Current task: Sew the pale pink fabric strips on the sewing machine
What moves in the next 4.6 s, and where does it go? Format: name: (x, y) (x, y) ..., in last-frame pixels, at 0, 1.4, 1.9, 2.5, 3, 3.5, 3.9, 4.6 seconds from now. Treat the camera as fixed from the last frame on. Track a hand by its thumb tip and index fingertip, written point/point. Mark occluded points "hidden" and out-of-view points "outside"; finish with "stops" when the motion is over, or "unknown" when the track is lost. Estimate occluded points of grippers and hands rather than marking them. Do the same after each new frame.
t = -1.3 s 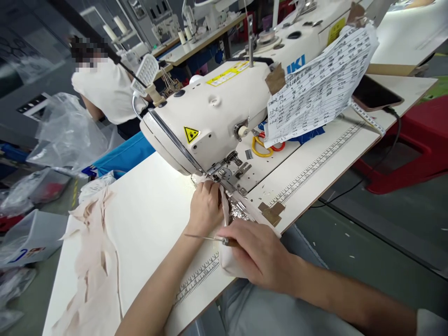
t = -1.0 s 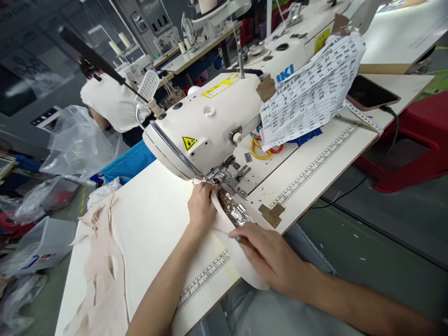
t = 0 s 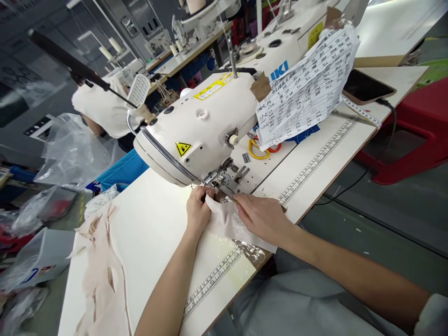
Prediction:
wooden-handled awl: (233, 199) (233, 198) (232, 199) (231, 197) (261, 232) (270, 230) (265, 223) (255, 216)
pale pink fabric strip: (229, 222) (228, 221) (228, 223) (226, 220) (243, 235) (250, 235) (249, 233) (247, 228)
left hand: (214, 190)/(215, 195) (215, 191)/(217, 195) (215, 192)/(216, 193) (213, 191)/(214, 194) (212, 205)/(226, 198) (221, 210)/(227, 195) (223, 210)/(228, 192) (227, 213)/(226, 194)
right hand: (240, 205)/(235, 201) (240, 206)/(235, 200) (238, 205)/(234, 199) (238, 204)/(233, 199) (270, 234)/(261, 232) (284, 234)/(269, 230) (279, 228)/(265, 225) (267, 220)/(259, 218)

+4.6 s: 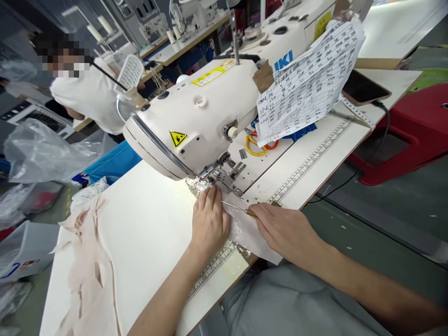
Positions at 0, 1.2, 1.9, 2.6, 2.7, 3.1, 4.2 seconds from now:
wooden-handled awl: (249, 212) (239, 210) (259, 204) (261, 202) (262, 202) (262, 202) (230, 203)
pale pink fabric strip: (242, 224) (231, 215) (235, 209) (231, 202) (229, 202) (206, 192) (184, 178)
left hand: (221, 208)/(222, 190) (217, 204)/(216, 188) (225, 211)/(226, 194) (230, 213)/(228, 195) (231, 212)/(228, 195) (232, 213)/(228, 195) (222, 206)/(221, 190)
right hand: (262, 216)/(254, 214) (244, 214)/(237, 210) (262, 208)/(255, 207) (263, 207)/(257, 204) (263, 208)/(257, 204) (262, 209)/(258, 205) (231, 212)/(228, 210)

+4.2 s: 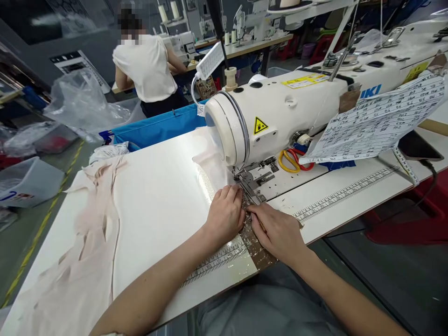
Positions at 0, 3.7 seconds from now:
pale pink fabric strip: (214, 166) (201, 149)
left hand: (241, 205)/(244, 190) (250, 217)/(241, 192)

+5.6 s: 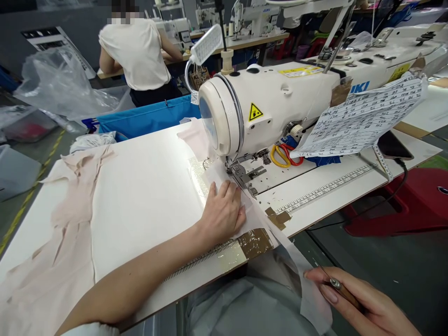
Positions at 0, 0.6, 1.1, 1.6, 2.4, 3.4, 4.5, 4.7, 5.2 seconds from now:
wooden-handled awl: (337, 286) (307, 253) (291, 237) (286, 249) (295, 259) (331, 271) (242, 190) stops
pale pink fabric strip: (270, 229) (266, 223) (261, 219) (257, 229) (255, 227) (273, 238) (245, 218) (245, 221) (244, 223)
left hand: (244, 206)/(240, 190) (245, 204)/(240, 189) (232, 193)/(233, 185) (231, 194)/(233, 182) (236, 197)/(237, 184) (233, 193)/(236, 181) (228, 175)/(223, 180) stops
right hand: (321, 289)/(307, 278) (296, 260)/(280, 247) (283, 241)/(269, 230) (279, 254)/(266, 254) (286, 259)/(276, 262) (307, 270)/(294, 265) (249, 196)/(242, 190) stops

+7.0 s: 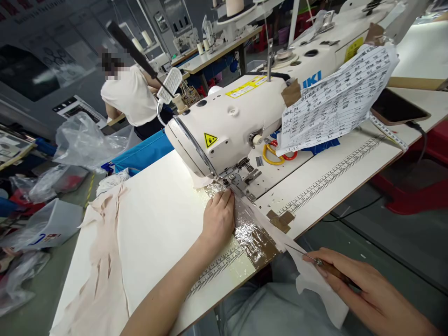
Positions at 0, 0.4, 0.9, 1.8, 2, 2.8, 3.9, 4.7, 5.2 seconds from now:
wooden-handled awl: (321, 263) (313, 239) (293, 236) (268, 218) (263, 213) (253, 207) (246, 203) (243, 200) (241, 199)
pale pink fabric strip: (283, 243) (288, 242) (272, 234) (262, 229) (259, 233) (248, 231) (240, 225) (237, 222) (235, 221)
left hand: (228, 206)/(235, 194) (225, 203)/(233, 192) (225, 201)/(234, 192) (224, 201)/(236, 194) (223, 200)/(233, 192) (226, 202)/(230, 192) (223, 187)/(224, 192) stops
right hand: (321, 270)/(304, 260) (305, 248)/(296, 248) (288, 242)/(278, 238) (270, 222)/(264, 226) (266, 219)/(259, 220) (255, 211)/(249, 210) (250, 206)/(245, 200) (247, 204)/(243, 198) (245, 203)/(241, 196)

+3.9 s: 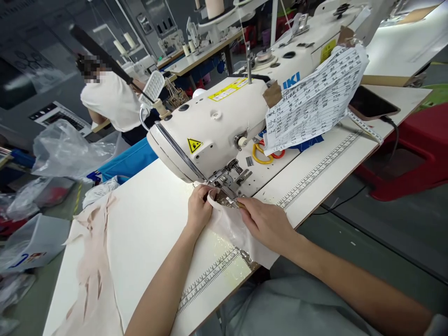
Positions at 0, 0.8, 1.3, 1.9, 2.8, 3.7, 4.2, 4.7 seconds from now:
wooden-handled awl: (239, 204) (236, 202) (234, 201) (233, 200) (273, 245) (263, 230) (259, 227) (255, 224)
pale pink fabric strip: (234, 227) (230, 224) (229, 223) (228, 221) (247, 240) (247, 233) stops
left hand: (215, 189)/(217, 194) (215, 189)/(218, 193) (215, 190)/(216, 194) (210, 196)/(215, 193) (216, 204)/(227, 197) (222, 208)/(226, 194) (229, 212)/(227, 194) (232, 217)/(231, 198)
right hand: (243, 207)/(237, 201) (240, 205)/(236, 200) (238, 205)/(234, 197) (238, 205)/(234, 199) (284, 248)/(269, 246) (276, 235)/(261, 230) (269, 229)/(257, 222) (264, 226)/(251, 219)

